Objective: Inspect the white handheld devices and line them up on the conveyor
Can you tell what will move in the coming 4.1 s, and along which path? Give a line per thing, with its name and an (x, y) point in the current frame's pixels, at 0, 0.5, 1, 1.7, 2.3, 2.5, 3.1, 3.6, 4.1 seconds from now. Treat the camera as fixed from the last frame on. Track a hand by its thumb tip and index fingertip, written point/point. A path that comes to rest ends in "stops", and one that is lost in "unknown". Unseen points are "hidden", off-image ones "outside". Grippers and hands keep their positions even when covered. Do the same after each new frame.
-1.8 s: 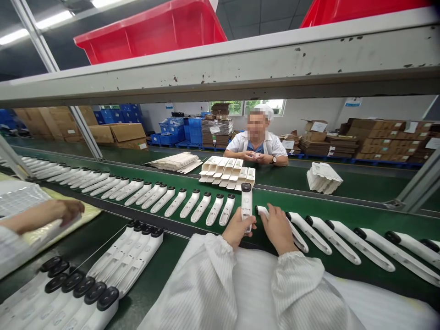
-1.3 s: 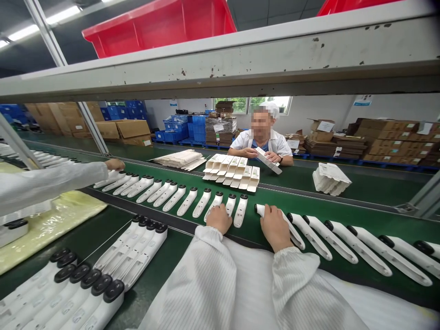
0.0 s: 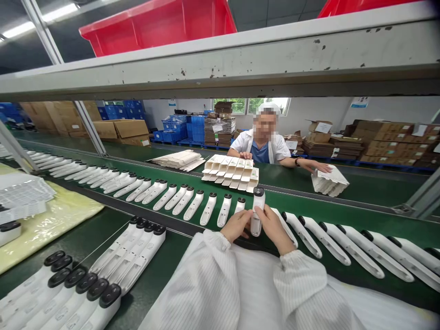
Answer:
white handheld device with black tip: (257, 213) (284, 229) (284, 229) (284, 229) hidden hidden hidden hidden hidden
white handheld device with black tip: (239, 208) (246, 216) (260, 219) (281, 226) (307, 234) (307, 234) hidden hidden hidden
white handheld device with black tip: (224, 211) (235, 208) (240, 202) (257, 210) (284, 224) (284, 224) (284, 224) hidden hidden
white handheld device with black tip: (208, 209) (208, 209) (208, 209) (208, 209) (254, 221) (257, 216) (281, 225) (298, 230) hidden
white handheld device with black tip: (193, 205) (193, 205) (193, 205) (193, 205) (239, 211) (243, 210) (260, 207) (278, 214) (291, 220)
white handheld device with black tip: hidden hidden (216, 209) (216, 209) (216, 209) (216, 209) (216, 209) (216, 209) (270, 217)
white handheld device with black tip: hidden hidden (207, 206) (207, 206) (207, 206) (207, 206) (207, 206) (207, 206) (240, 213)
left hand: (252, 210)/(255, 217) (238, 222)/(233, 213) (247, 208)/(242, 209) (255, 207)/(259, 211) (244, 226)/(240, 215) (246, 223)/(242, 216) (268, 221)/(262, 219) (242, 223)/(236, 216) (257, 230)/(251, 213)
right hand: (256, 206)/(255, 211) (243, 216)/(254, 208) (260, 227)/(266, 223) (272, 207)/(275, 203) (256, 219)/(263, 211) (258, 229)/(263, 224) (264, 206)/(260, 206) (259, 215)/(265, 205) (280, 226)/(281, 221)

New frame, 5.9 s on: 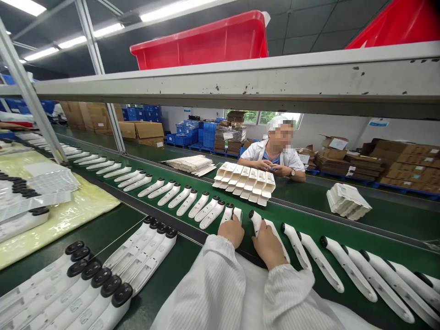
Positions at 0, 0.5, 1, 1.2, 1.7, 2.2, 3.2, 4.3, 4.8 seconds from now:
white handheld device with black tip: (258, 223) (274, 238) (274, 238) (274, 238) (274, 238) hidden hidden hidden hidden
white handheld device with black tip: (237, 216) (254, 221) (254, 221) (254, 221) (254, 221) hidden hidden hidden hidden
white handheld device with black tip: (226, 214) (237, 215) (248, 218) (251, 219) (262, 223) hidden hidden hidden hidden
white handheld device with black tip: (212, 214) (212, 214) (233, 214) (238, 216) (249, 218) hidden hidden hidden hidden
white handheld device with black tip: hidden hidden hidden hidden hidden hidden (258, 224) (270, 225) hidden
white handheld device with black tip: hidden hidden hidden hidden hidden hidden (241, 214) (255, 219) (264, 224)
white handheld device with black tip: hidden hidden hidden hidden hidden hidden (230, 211) (238, 212) (248, 217)
white handheld device with black tip: hidden hidden hidden hidden hidden hidden (222, 210) (222, 210) (232, 212)
left hand: (239, 226)/(235, 219) (223, 224)/(218, 216) (230, 222)/(226, 219) (238, 225)/(232, 220) (227, 218)/(223, 213) (233, 225)/(229, 216) (243, 227)/(238, 222) (236, 224)/(234, 224) (219, 223)/(213, 214)
right hand: (256, 234)/(260, 222) (232, 223)/(235, 217) (247, 232)/(252, 219) (256, 233)/(252, 223) (250, 233)/(248, 224) (241, 221)/(248, 210) (253, 232)/(263, 224) (257, 233)/(258, 224) (226, 217)/(234, 209)

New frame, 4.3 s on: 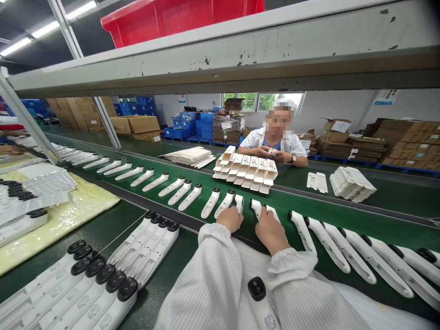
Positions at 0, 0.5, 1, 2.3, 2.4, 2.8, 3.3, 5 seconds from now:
white handheld device with black tip: (257, 209) (267, 214) hidden hidden hidden hidden hidden hidden
white handheld device with black tip: (239, 204) (250, 207) hidden hidden hidden hidden hidden hidden
white handheld device with black tip: (225, 204) (233, 205) (244, 207) (270, 223) (270, 223) (270, 223) hidden hidden
white handheld device with black tip: (210, 204) (210, 204) (221, 201) (253, 212) (253, 212) hidden hidden hidden
white handheld device with black tip: (190, 197) (190, 197) (190, 197) (232, 206) (238, 203) (241, 213) (255, 218) hidden
white handheld device with black tip: (179, 192) (179, 192) (179, 192) (213, 198) (214, 200) (232, 211) (232, 211) hidden
white handheld device with black tip: hidden hidden (204, 198) (204, 198) (204, 198) (216, 196) (225, 201) (313, 235)
left hand: (238, 215)/(236, 216) (221, 215)/(214, 207) (226, 210)/(223, 209) (218, 206)/(216, 208) (222, 208)/(219, 209) (218, 202)/(213, 195) (227, 210)/(225, 215) unknown
right hand: (260, 223)/(261, 213) (227, 209)/(235, 200) (246, 220)/(250, 208) (232, 223)/(237, 215) (236, 218)/(240, 209) (241, 211)/(247, 202) (257, 200)/(254, 199) unknown

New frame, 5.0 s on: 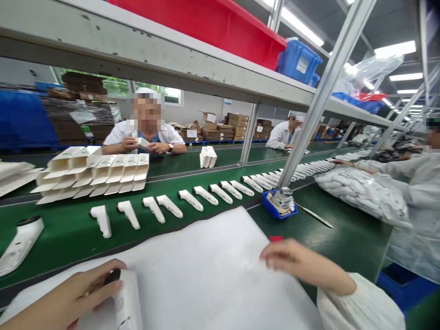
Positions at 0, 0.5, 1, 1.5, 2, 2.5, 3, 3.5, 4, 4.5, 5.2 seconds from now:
white handheld device with black tip: hidden (165, 305) (140, 288) (158, 289) (161, 292) (162, 285) (162, 290) (157, 297) (153, 281) (166, 244) hidden
small red tool: (276, 239) (281, 244) (232, 250) (162, 258) (163, 265) (155, 264) (155, 257) (161, 275) (177, 236) outside hidden
white handheld device with black tip: hidden hidden (9, 256) (9, 256) (9, 256) (9, 256) (9, 256) (9, 256) (9, 256) (9, 256) (182, 201)
white handheld device with black tip: hidden hidden outside outside outside outside outside outside outside outside (154, 208)
right hand: (270, 263)/(262, 261) (280, 249)/(274, 242) unknown

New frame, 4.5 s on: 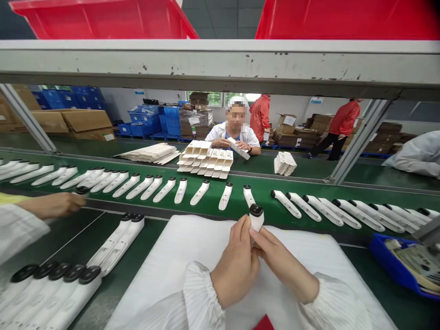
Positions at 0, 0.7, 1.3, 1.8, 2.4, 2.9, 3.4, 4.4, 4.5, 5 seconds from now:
white handheld device with black tip: (249, 196) (261, 196) hidden hidden hidden hidden hidden hidden hidden hidden
white handheld device with black tip: (225, 196) (239, 193) hidden hidden hidden hidden hidden hidden hidden hidden
white handheld device with black tip: (199, 192) (199, 192) (199, 192) (217, 181) hidden hidden hidden hidden hidden hidden
white handheld device with black tip: hidden (193, 189) (204, 188) (216, 193) (227, 194) hidden hidden hidden hidden hidden
white handheld device with black tip: hidden hidden hidden (194, 194) (206, 193) (216, 190) (231, 196) hidden hidden hidden
white handheld device with black tip: hidden hidden hidden (180, 192) (192, 191) (211, 196) (211, 196) hidden hidden hidden
white handheld device with black tip: hidden hidden hidden hidden hidden hidden (182, 192) (192, 191) stops
left hand: (248, 249)/(251, 219) (239, 205)/(234, 201) (209, 194)/(203, 188) (220, 201)/(216, 195) (194, 200)/(190, 199) (182, 186)/(184, 184) (169, 187)/(169, 184) (197, 192)/(196, 190) (190, 188)/(191, 187) (185, 200)/(183, 194)
right hand: (252, 228)/(244, 234) (262, 204)/(265, 203) (227, 193)/(232, 191) (239, 200)/(241, 198) (203, 201)/(210, 194) (214, 190)/(213, 191) (187, 219)/(185, 221) (213, 194)/(219, 187) (214, 187)/(218, 183) (197, 199)/(194, 200)

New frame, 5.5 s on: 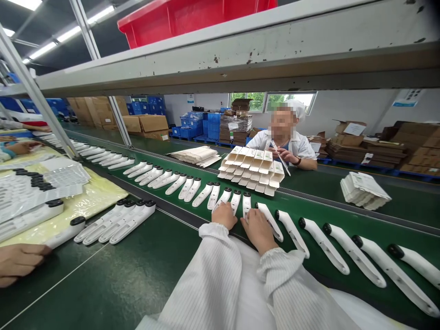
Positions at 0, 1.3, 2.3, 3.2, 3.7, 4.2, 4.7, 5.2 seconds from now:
white handheld device with black tip: hidden hidden (256, 218) (281, 224) hidden hidden hidden hidden
white handheld device with black tip: hidden hidden hidden (258, 205) (270, 214) (285, 225) hidden hidden
white handheld device with black tip: hidden hidden hidden (246, 204) (257, 213) (269, 217) hidden hidden
white handheld device with black tip: hidden hidden hidden hidden (245, 198) (254, 206) (264, 211) (278, 224)
white handheld device with black tip: hidden hidden hidden hidden (233, 200) (241, 203) (251, 207) (262, 214)
left hand: (235, 218)/(231, 212) (240, 214)/(234, 215) (241, 209)/(241, 203) (248, 216)/(241, 209) (251, 209)/(251, 207) (242, 218)/(235, 211) (252, 219)/(247, 212) (234, 211)/(231, 204)
right hand: (243, 219)/(247, 217) (245, 221)/(246, 224) (259, 216)/(260, 208) (259, 221)/(262, 210) (271, 225)/(275, 219) (249, 220)/(258, 211) (267, 226)/(269, 214) (243, 216)/(244, 210)

